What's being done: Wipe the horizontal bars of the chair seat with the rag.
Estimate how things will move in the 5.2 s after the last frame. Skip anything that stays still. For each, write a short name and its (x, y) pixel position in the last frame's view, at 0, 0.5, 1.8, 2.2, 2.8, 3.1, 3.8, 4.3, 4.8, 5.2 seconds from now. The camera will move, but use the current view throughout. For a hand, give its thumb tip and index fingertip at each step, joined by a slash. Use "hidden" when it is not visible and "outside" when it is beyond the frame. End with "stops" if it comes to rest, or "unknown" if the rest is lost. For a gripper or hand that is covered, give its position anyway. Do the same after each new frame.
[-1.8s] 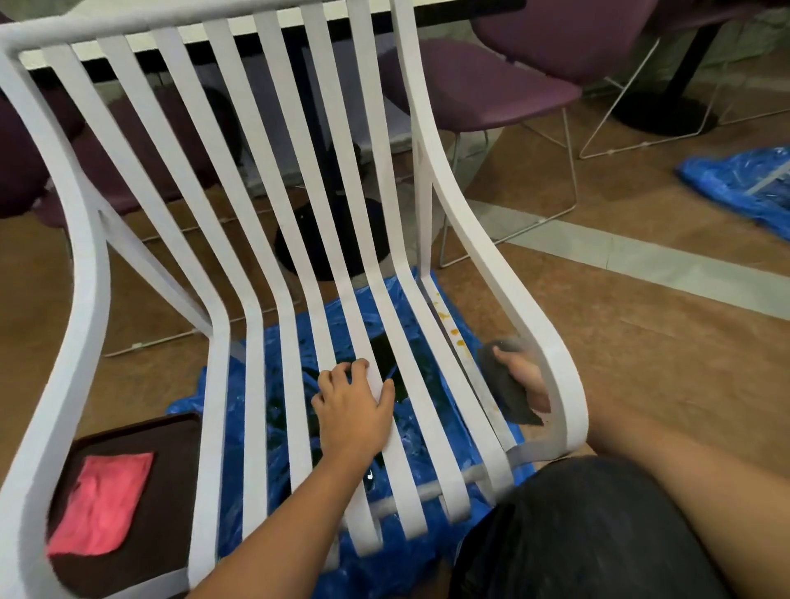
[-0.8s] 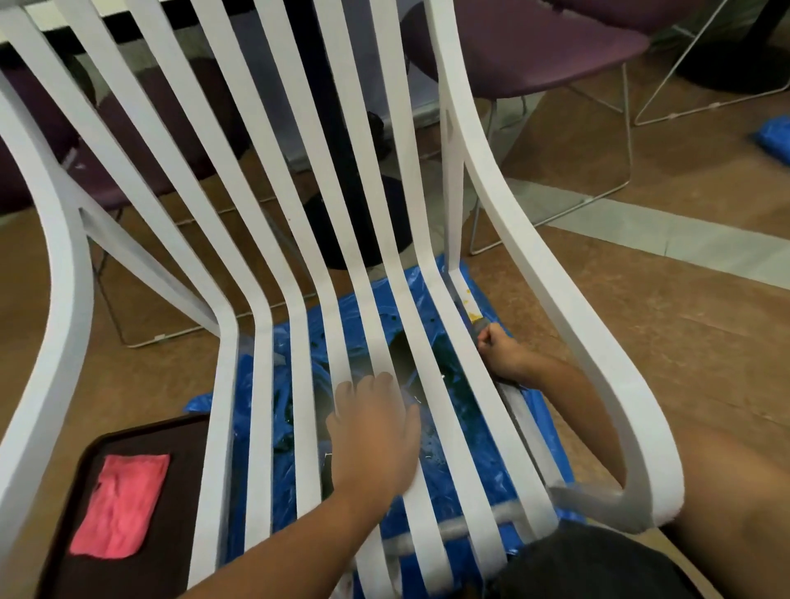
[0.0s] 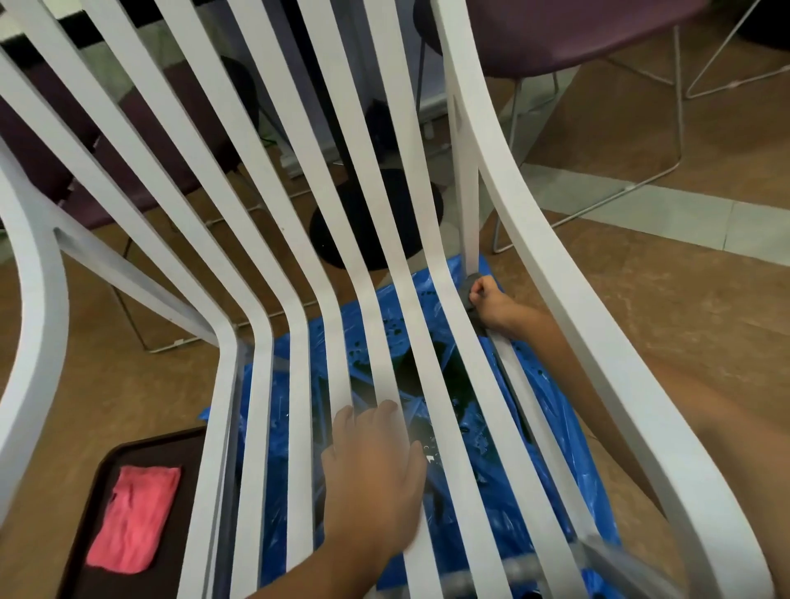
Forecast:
gray rag: (473, 300) (517, 388) (492, 339) (555, 467) (506, 364) (476, 305) (488, 327) (555, 468) (504, 357) (474, 298)
right hand: (476, 296)/(475, 293) (522, 406)/(524, 404) (496, 344)/(497, 344) (547, 502)/(560, 483) (502, 365)/(511, 367) (474, 301)/(477, 302) (486, 334)/(494, 338) (548, 501)/(558, 477) (505, 365)/(509, 367) (472, 298)/(476, 300)

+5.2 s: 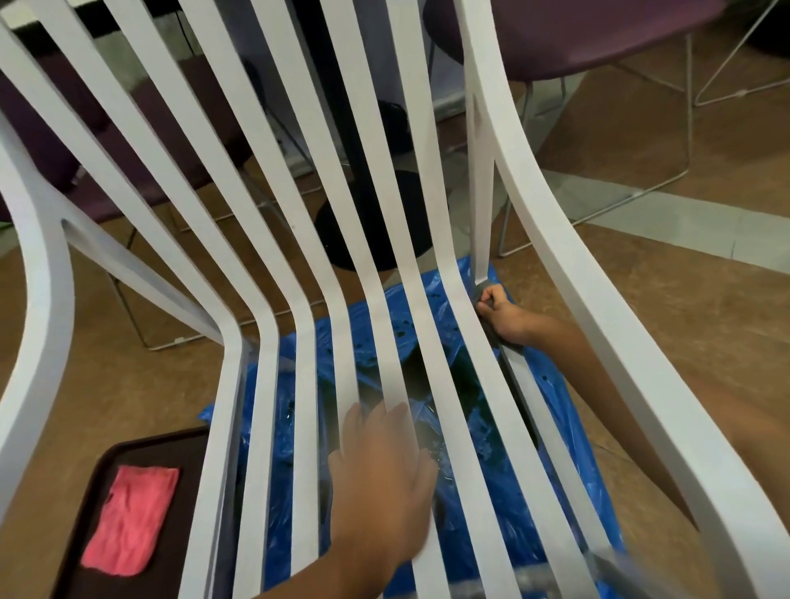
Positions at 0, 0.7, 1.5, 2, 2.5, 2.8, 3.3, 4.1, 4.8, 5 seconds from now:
gray rag: (483, 303) (498, 330) (547, 434) (491, 313) (481, 299) (495, 321) (534, 389) (551, 417) outside outside
left hand: (426, 444)/(405, 399) (424, 444)/(404, 401) (423, 444)/(402, 403) (426, 442)/(405, 399) (426, 441)/(406, 399) (425, 444)/(407, 402) (424, 440)/(403, 399) (415, 465)/(391, 416) outside outside
right hand: (481, 303)/(484, 305) (495, 340)/(498, 334) (541, 460)/(547, 450) (486, 321)/(491, 320) (478, 299)/(481, 292) (494, 333)/(498, 327) (546, 396)/(543, 391) (606, 363)/(547, 310) outside outside

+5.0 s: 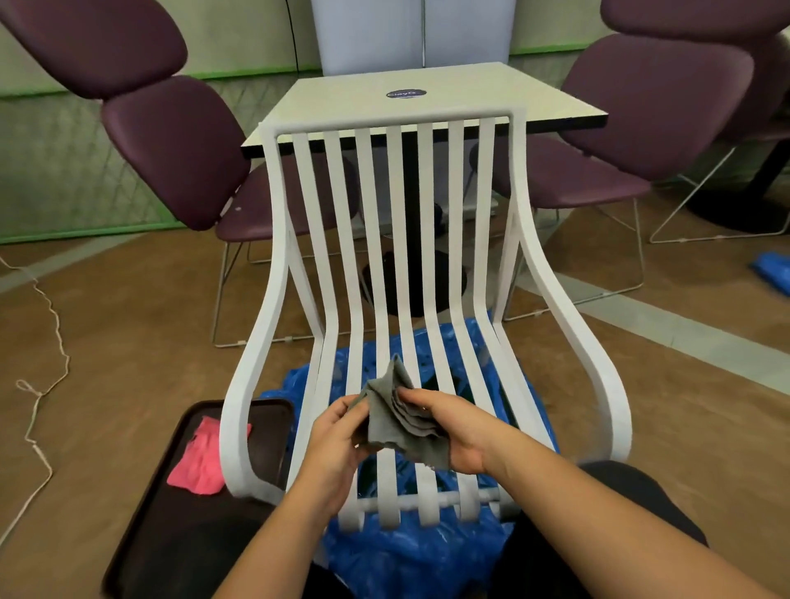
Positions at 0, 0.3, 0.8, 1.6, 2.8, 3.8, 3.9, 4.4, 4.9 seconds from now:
gray rag: (401, 417) (392, 425) (402, 413) (396, 441) (398, 466) (379, 408) (380, 413) (396, 456) (396, 388)
left hand: (371, 400)/(380, 404) (365, 398)/(384, 402) (389, 423)/(362, 403) (358, 410)/(359, 447) (379, 440)/(379, 428) (356, 396)/(364, 362) (359, 398)/(364, 365) (371, 420)/(380, 434) (361, 391)/(341, 345)
right hand: (395, 394)/(382, 412) (406, 365)/(385, 398) (425, 373)/(409, 371) (412, 418)/(419, 404) (413, 440)/(410, 432) (401, 383)/(372, 417) (400, 390)/(385, 400) (407, 424)/(405, 424) (421, 380)/(413, 349)

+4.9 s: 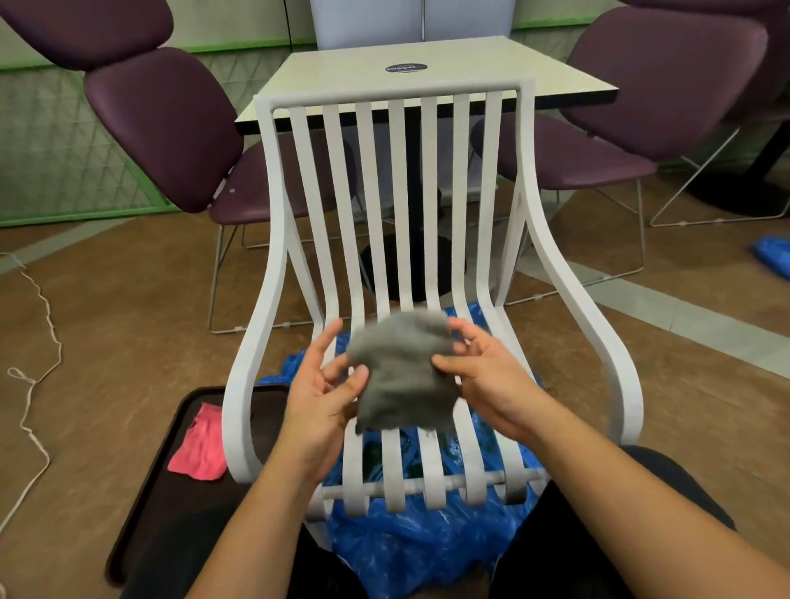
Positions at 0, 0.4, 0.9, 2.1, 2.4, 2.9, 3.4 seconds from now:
gray rag: (404, 372) (412, 395) (415, 386) (337, 350) (188, 344) (162, 466) (195, 486)
left hand: (369, 375)/(347, 328) (362, 379)/(375, 356) (353, 369)/(374, 354) (316, 338)/(322, 326) (162, 337)/(172, 322) (142, 474)/(168, 455) (161, 505)/(171, 521)
right hand: (431, 363)/(421, 331) (441, 358)/(430, 347) (445, 341)/(420, 350) (354, 320)/(342, 307) (237, 320)/(234, 310) (170, 409)/(226, 409) (176, 406)/(220, 408)

